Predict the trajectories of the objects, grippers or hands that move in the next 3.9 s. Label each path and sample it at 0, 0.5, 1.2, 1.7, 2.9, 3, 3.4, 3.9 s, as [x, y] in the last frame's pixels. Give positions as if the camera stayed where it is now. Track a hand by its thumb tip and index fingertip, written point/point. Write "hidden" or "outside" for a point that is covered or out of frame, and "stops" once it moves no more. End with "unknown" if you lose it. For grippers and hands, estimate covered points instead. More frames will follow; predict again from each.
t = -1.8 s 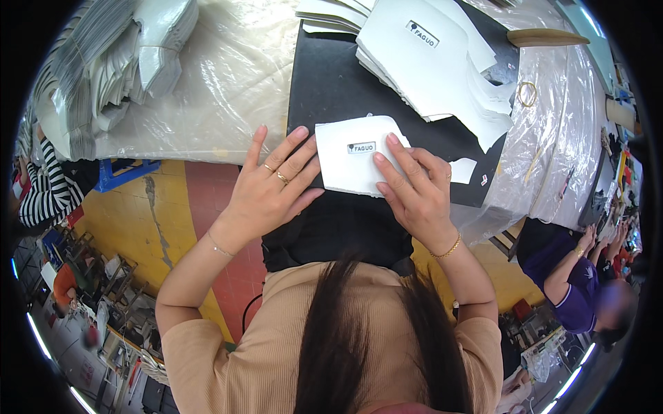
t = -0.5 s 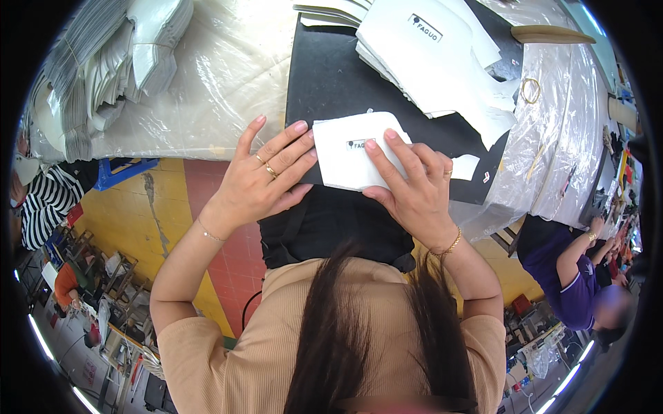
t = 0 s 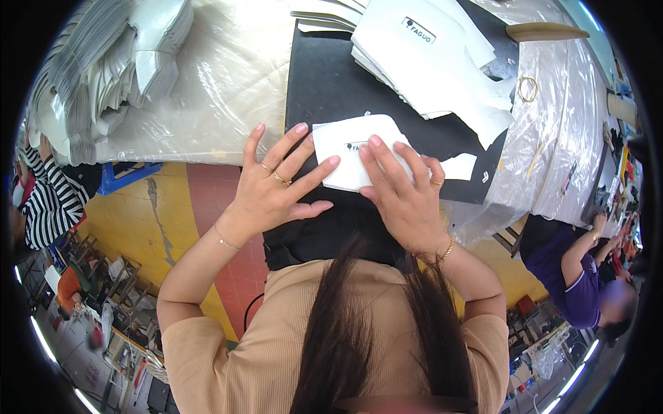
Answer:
white FAGUO shoe panel: [357, 155] [360, 147] [368, 144] [362, 153] [358, 149] [364, 152] [374, 154] [536, 172]
left hand: [324, 200]/[337, 162] [326, 198]/[338, 161] [387, 213]/[391, 151] [346, 193]/[327, 133] [323, 188]/[356, 158] [314, 188]/[339, 150] [330, 116]/[311, 56] [377, 30]/outside
right hand: [368, 189]/[365, 153] [346, 201]/[349, 155] [371, 205]/[380, 155] [361, 212]/[375, 154] [348, 197]/[374, 124] [362, 199]/[394, 131] [390, 172]/[410, 145] [541, 193]/[551, 189]

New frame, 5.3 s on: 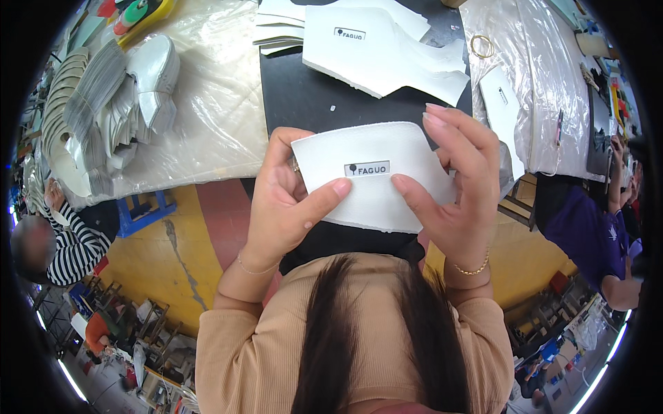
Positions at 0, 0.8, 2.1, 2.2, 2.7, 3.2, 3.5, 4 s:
white FAGUO shoe panel: [373, 180] [357, 185] [360, 154] [362, 150] [374, 153] [367, 155] [360, 157] [384, 150]
left hand: [345, 181]/[314, 139] [343, 175]/[352, 167] [351, 150]/[354, 136] [351, 145]/[356, 130] [335, 129]/[349, 124] [333, 150]/[364, 130] [326, 155]/[359, 132] [334, 167]/[366, 126]
right hand: [401, 177]/[419, 121] [364, 192]/[353, 167] [365, 169]/[364, 158] [363, 171]/[361, 157] [369, 162]/[383, 151] [368, 145]/[374, 146] [370, 150]/[366, 148] [393, 149]/[371, 129]

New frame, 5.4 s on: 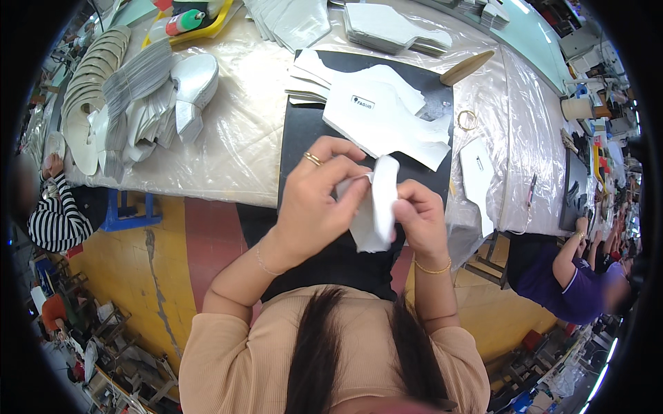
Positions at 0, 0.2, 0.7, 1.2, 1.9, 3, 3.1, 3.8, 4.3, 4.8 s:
white FAGUO shoe panel: [375, 207] [393, 198] [396, 207] [319, 197] [350, 202] [345, 189] [342, 186] [338, 183] stops
left hand: [363, 180]/[360, 175] [344, 156]/[340, 163] [359, 200]/[347, 163] [303, 202]/[308, 174] [332, 211]/[335, 177] [324, 181]/[314, 184] [327, 182]/[316, 187] [314, 176]/[304, 184] [312, 180]/[302, 189] [312, 181]/[301, 188]
right hand: [399, 201]/[389, 205] [435, 206]/[422, 216] [418, 210]/[411, 217] [321, 197]/[323, 193] [382, 211]/[375, 215] [403, 189]/[393, 181] [374, 204]/[368, 193] [347, 220]/[342, 193] [345, 221]/[344, 185] [341, 220]/[344, 183]

